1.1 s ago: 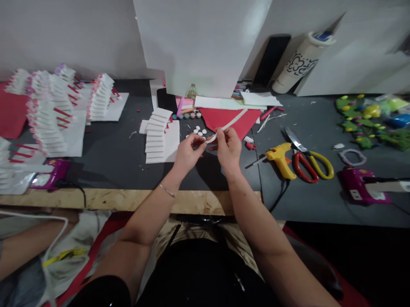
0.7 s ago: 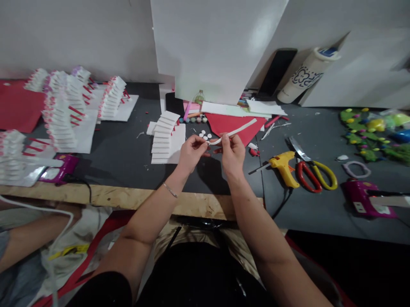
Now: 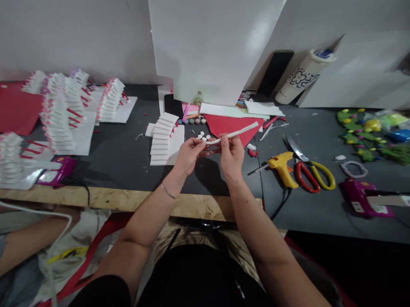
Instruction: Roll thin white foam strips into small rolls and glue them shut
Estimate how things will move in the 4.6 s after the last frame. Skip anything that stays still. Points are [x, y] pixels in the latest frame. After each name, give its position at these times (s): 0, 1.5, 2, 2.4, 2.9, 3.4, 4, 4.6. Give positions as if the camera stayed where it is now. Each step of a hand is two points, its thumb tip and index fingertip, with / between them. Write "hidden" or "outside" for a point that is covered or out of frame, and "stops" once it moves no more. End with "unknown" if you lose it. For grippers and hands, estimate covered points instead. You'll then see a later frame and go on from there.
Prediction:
thin white foam strip: [231, 135] [227, 136] [219, 140] [224, 138] [226, 137] [221, 140] [224, 138] [220, 142]
left hand: [207, 144]/[202, 145] [204, 142]/[203, 142] [201, 142]/[202, 141] [204, 140]/[203, 136] [206, 140]/[204, 140] [202, 140]/[201, 141] [207, 140]/[206, 138] [204, 139]/[205, 139]
right hand: [224, 137]/[220, 139] [220, 138]/[215, 141] [210, 144]/[206, 141] [216, 140]/[211, 142] [218, 137]/[213, 140] [211, 142]/[206, 141] [214, 140]/[209, 140] [210, 141]/[208, 141]

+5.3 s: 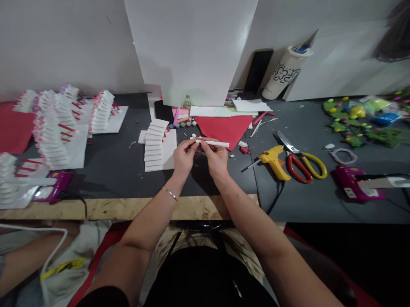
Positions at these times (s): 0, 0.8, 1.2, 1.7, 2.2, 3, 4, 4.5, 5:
thin white foam strip: [212, 143] [210, 143] [207, 145] [210, 144] [203, 139] [195, 143] [196, 145] stops
left hand: [199, 142]/[199, 140] [198, 143]/[193, 146] [198, 147]/[190, 148] [199, 146]/[197, 141] [192, 142]/[194, 139] [196, 144]/[193, 144] [197, 147]/[199, 142] stops
right hand: [202, 142]/[201, 141] [200, 144]/[198, 143] [196, 146]/[193, 145] [200, 144]/[199, 142] [217, 135]/[213, 131] [196, 146]/[192, 147] [198, 147]/[194, 149] [197, 147]/[195, 149] [199, 147]/[199, 138]

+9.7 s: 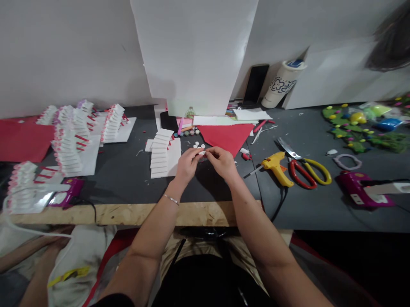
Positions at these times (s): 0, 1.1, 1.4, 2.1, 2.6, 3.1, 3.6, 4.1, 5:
thin white foam strip: [202, 153] [202, 153] [203, 151] [204, 154] [204, 155] [205, 157] [211, 166] [210, 162] [204, 156]
left hand: [202, 155]/[204, 151] [203, 154]/[203, 153] [203, 153]/[203, 152] [204, 155]/[206, 154] [205, 156]/[206, 154] [209, 159]/[206, 158] [217, 168]/[209, 169] [210, 166]/[212, 160] [207, 159]/[206, 156]
right hand: [206, 153]/[203, 155] [205, 153]/[202, 157] [206, 151]/[204, 155] [208, 155]/[206, 156] [209, 157]/[206, 159] [210, 159]/[205, 160] [215, 165]/[210, 167] [213, 163]/[210, 165] [219, 156]/[216, 158]

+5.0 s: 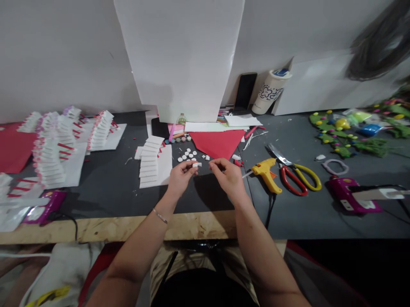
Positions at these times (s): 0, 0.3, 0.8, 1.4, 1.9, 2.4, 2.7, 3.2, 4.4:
thin white foam strip: [196, 165] [199, 168] [194, 161] [189, 160] [201, 173] [201, 172] [201, 174] [197, 169] [197, 164]
yellow hot glue gun: [265, 171] [265, 171] [265, 171] [264, 171] [257, 173] [257, 173] [257, 173] [257, 173] [258, 169]
left hand: [199, 167]/[198, 164] [200, 170]/[200, 166] [198, 164]/[195, 161] [191, 164]/[191, 162] [203, 175]/[205, 171] [203, 176]/[205, 172] [203, 176]/[204, 173] [201, 172]/[200, 168] [200, 169]/[200, 165]
right hand: [210, 165]/[208, 167] [205, 167]/[203, 166] [216, 164]/[213, 158] [261, 180]/[263, 170] [207, 174]/[207, 175] [207, 173]/[205, 177] [208, 174]/[205, 180] [216, 164]/[218, 171] [253, 174]/[248, 171]

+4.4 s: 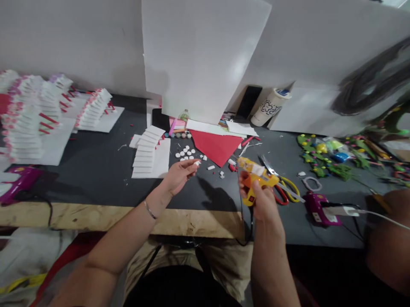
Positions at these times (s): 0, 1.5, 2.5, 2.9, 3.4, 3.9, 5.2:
yellow hot glue gun: [256, 175] [218, 182] [224, 185] [224, 185] [213, 182] [249, 177] [246, 178]
right hand: [249, 179]/[243, 176] [204, 189]/[211, 190] [207, 190]/[214, 193] [208, 191]/[214, 194] [202, 190]/[207, 190] [235, 178]/[232, 180] [230, 180]/[228, 179]

